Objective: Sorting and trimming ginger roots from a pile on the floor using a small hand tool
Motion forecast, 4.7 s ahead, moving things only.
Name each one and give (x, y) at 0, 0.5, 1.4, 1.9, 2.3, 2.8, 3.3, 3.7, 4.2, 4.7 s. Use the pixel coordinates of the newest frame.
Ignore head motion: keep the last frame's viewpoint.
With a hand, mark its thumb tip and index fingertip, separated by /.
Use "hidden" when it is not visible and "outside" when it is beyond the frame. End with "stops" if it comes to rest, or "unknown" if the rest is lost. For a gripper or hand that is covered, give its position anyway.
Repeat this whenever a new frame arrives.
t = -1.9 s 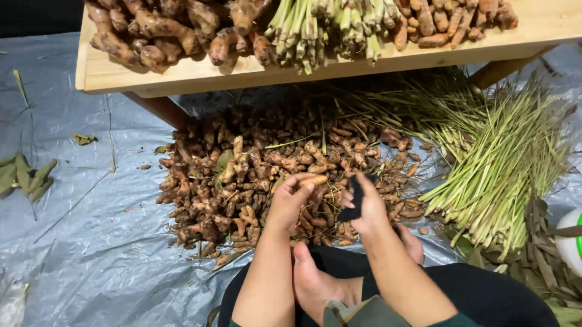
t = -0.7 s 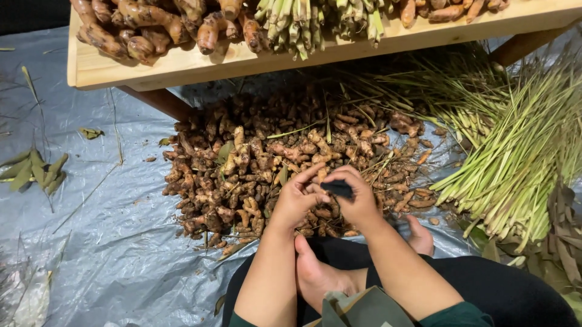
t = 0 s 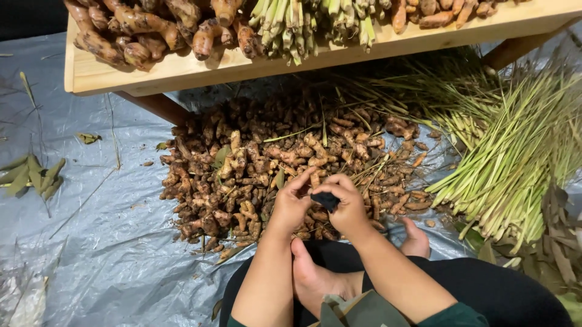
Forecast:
black cleaning cloth: (326, 200) (332, 191) (333, 194) (335, 193) (336, 191) (356, 174) (328, 195) (334, 184) (345, 174) (330, 188)
small finger-shaped ginger root: (315, 182) (323, 196) (322, 198) (324, 197) (323, 194) (314, 176) (315, 191) (325, 190) (312, 179) (313, 181)
left hand: (318, 196)/(311, 167) (329, 204)/(323, 171) (329, 199)/(322, 173) (327, 197)/(323, 171) (326, 196)/(316, 167) (319, 187)/(310, 162) (319, 190)/(318, 176) (329, 199)/(327, 187) (314, 182)/(315, 172) (320, 186)/(317, 177)
right hand: (319, 195)/(313, 192) (322, 189)/(320, 178) (332, 195)/(323, 186) (335, 194)/(324, 184) (328, 192)/(326, 182) (349, 168)/(346, 162) (313, 194)/(318, 184) (336, 182)/(324, 174) (336, 172)/(333, 165) (327, 178)/(325, 179)

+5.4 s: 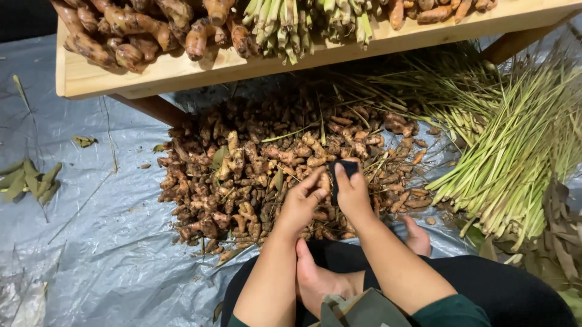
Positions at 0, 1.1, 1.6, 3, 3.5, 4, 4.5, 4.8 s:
black cleaning cloth: (341, 174) (345, 172) (362, 268) (382, 284) (377, 311) (369, 272) (407, 298) (373, 285)
small finger-shaped ginger root: (324, 183) (329, 184) (340, 245) (366, 314) (353, 283) (354, 284) (345, 274) (356, 290)
left hand: (329, 192)/(322, 168) (328, 186)/(330, 175) (354, 247)/(352, 235) (373, 313)/(373, 313) (367, 294)/(358, 270) (364, 285)/(366, 286) (349, 285)/(345, 260) (365, 291)/(369, 283)
right hand: (337, 163)/(333, 169) (339, 167)/(338, 165) (362, 262)/(357, 246) (373, 276)/(372, 280) (364, 307)/(368, 296) (357, 272)/(362, 270) (390, 289)/(396, 296) (361, 281)/(367, 278)

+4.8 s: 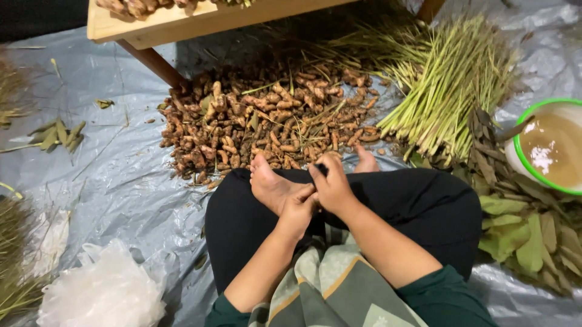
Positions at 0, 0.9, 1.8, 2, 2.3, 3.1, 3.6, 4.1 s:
black cleaning cloth: (320, 170) (307, 196) (301, 172) (282, 155) (251, 142) (238, 134) (240, 155) (240, 162)
small finger-shaped ginger root: (314, 193) hidden hidden (277, 160) (238, 148) (241, 145) (241, 143) (234, 148)
left hand: (321, 194)/(324, 186) (282, 166)/(314, 153) (285, 149)/(305, 144) (261, 143)/(282, 142) (214, 141)/(244, 131) (225, 133)/(232, 120) (219, 138)/(239, 124) (208, 143)/(227, 132)
right hand: (310, 166)/(316, 166) (304, 186)/(299, 182) (300, 161)/(292, 163) (277, 149)/(271, 145) (248, 137)/(238, 135) (236, 131)/(224, 128) (246, 147)/(224, 145) (249, 153)/(229, 155)

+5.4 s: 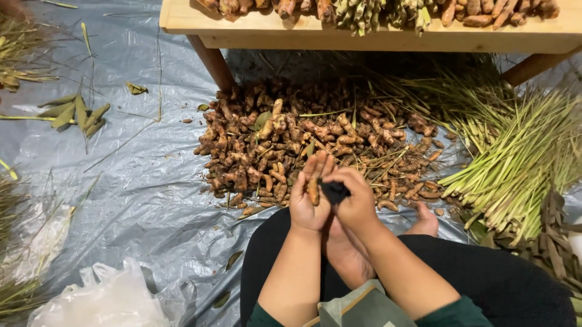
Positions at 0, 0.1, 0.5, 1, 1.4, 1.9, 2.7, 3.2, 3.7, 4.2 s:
black cleaning cloth: (335, 191) (322, 194) (328, 219) (331, 218) (342, 203) (375, 172) (416, 153) (384, 208) (361, 205) (358, 210)
small finger-shaped ginger root: (313, 191) (313, 197) (308, 192) (311, 189) (321, 186) (356, 158) hidden hidden hidden hidden
left hand: (302, 171)/(314, 155) (298, 172)/(317, 158) (288, 171)/(302, 160) (305, 173)/(302, 159) (316, 177)/(316, 164) (321, 175)/(324, 159) (309, 177)/(308, 168) (314, 169)/(312, 162) (247, 185)/(245, 180) (276, 176)/(272, 156)
right hand: (335, 187)/(322, 183) (329, 187)/(309, 185) (322, 220)/(316, 217) (345, 223)/(324, 215) (328, 205)/(331, 195) (358, 172)/(359, 172) (421, 137)/(410, 138) (386, 198)/(375, 200) (362, 199)/(364, 195) (355, 203)/(354, 200)

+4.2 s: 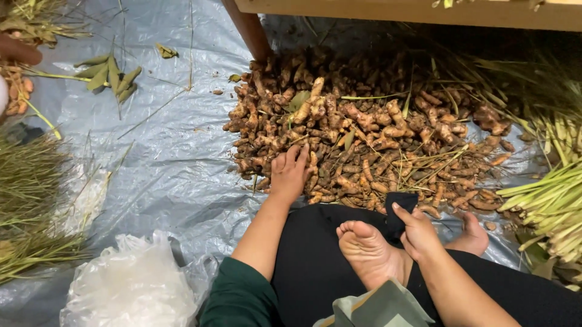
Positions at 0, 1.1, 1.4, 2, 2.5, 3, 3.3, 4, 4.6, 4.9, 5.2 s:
black cleaning cloth: (399, 213) (446, 161) (438, 139) (382, 166) (397, 167) (396, 162) (376, 173) (404, 155) (423, 150) stops
knobby branched ginger root: hidden (383, 151) (378, 146) (375, 147) (386, 151) (377, 150) (376, 150) (387, 156) (371, 148) stops
left hand: (310, 167)/(307, 145) (358, 132)/(377, 140) (348, 123)/(370, 130) (353, 125)/(392, 128) (375, 126)/(415, 134) (357, 123)/(399, 128) (351, 125)/(399, 131) (380, 129)/(395, 132) (391, 148)/(382, 140) stops
right hand: (397, 206)/(397, 200) (446, 156)/(450, 153) (435, 131)/(441, 125) (397, 165)/(382, 151) (412, 155)/(392, 152) (412, 157)/(388, 149) (384, 163)/(373, 159) (413, 153)/(401, 143) (423, 141)/(421, 137) stops

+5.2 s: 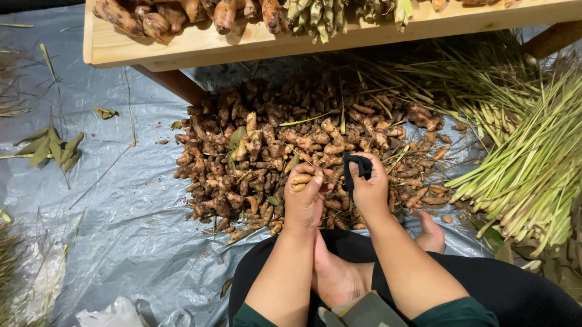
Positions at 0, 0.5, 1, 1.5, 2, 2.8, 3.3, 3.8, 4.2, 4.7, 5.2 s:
black cleaning cloth: (356, 169) (356, 169) (357, 169) (359, 170) (324, 195) (362, 181) (329, 194) (333, 196) (330, 195) (355, 180) (332, 187)
knobby branched ginger root: (302, 181) (300, 182) (300, 182) (298, 181) (303, 184) (311, 187) (313, 179) (316, 190) (318, 182) (317, 172) (319, 172)
left hand: (323, 176)/(311, 172) (321, 178)/(306, 179) (320, 176)/(306, 177) (311, 173)/(305, 172) (304, 170)/(317, 171) (292, 169)/(306, 174) (296, 163)/(324, 167) (298, 163)/(332, 165) (304, 165)/(319, 173) (286, 168)/(305, 174) (306, 165)/(316, 162)
right hand: (352, 159)/(351, 155) (353, 159)/(351, 157) (354, 159)/(353, 156) (355, 160)/(355, 155) (332, 189)/(319, 185) (361, 168)/(360, 169) (328, 182)/(320, 183) (322, 182)/(320, 182) (319, 191)/(322, 186) (352, 170)/(346, 168) (324, 184)/(324, 176)

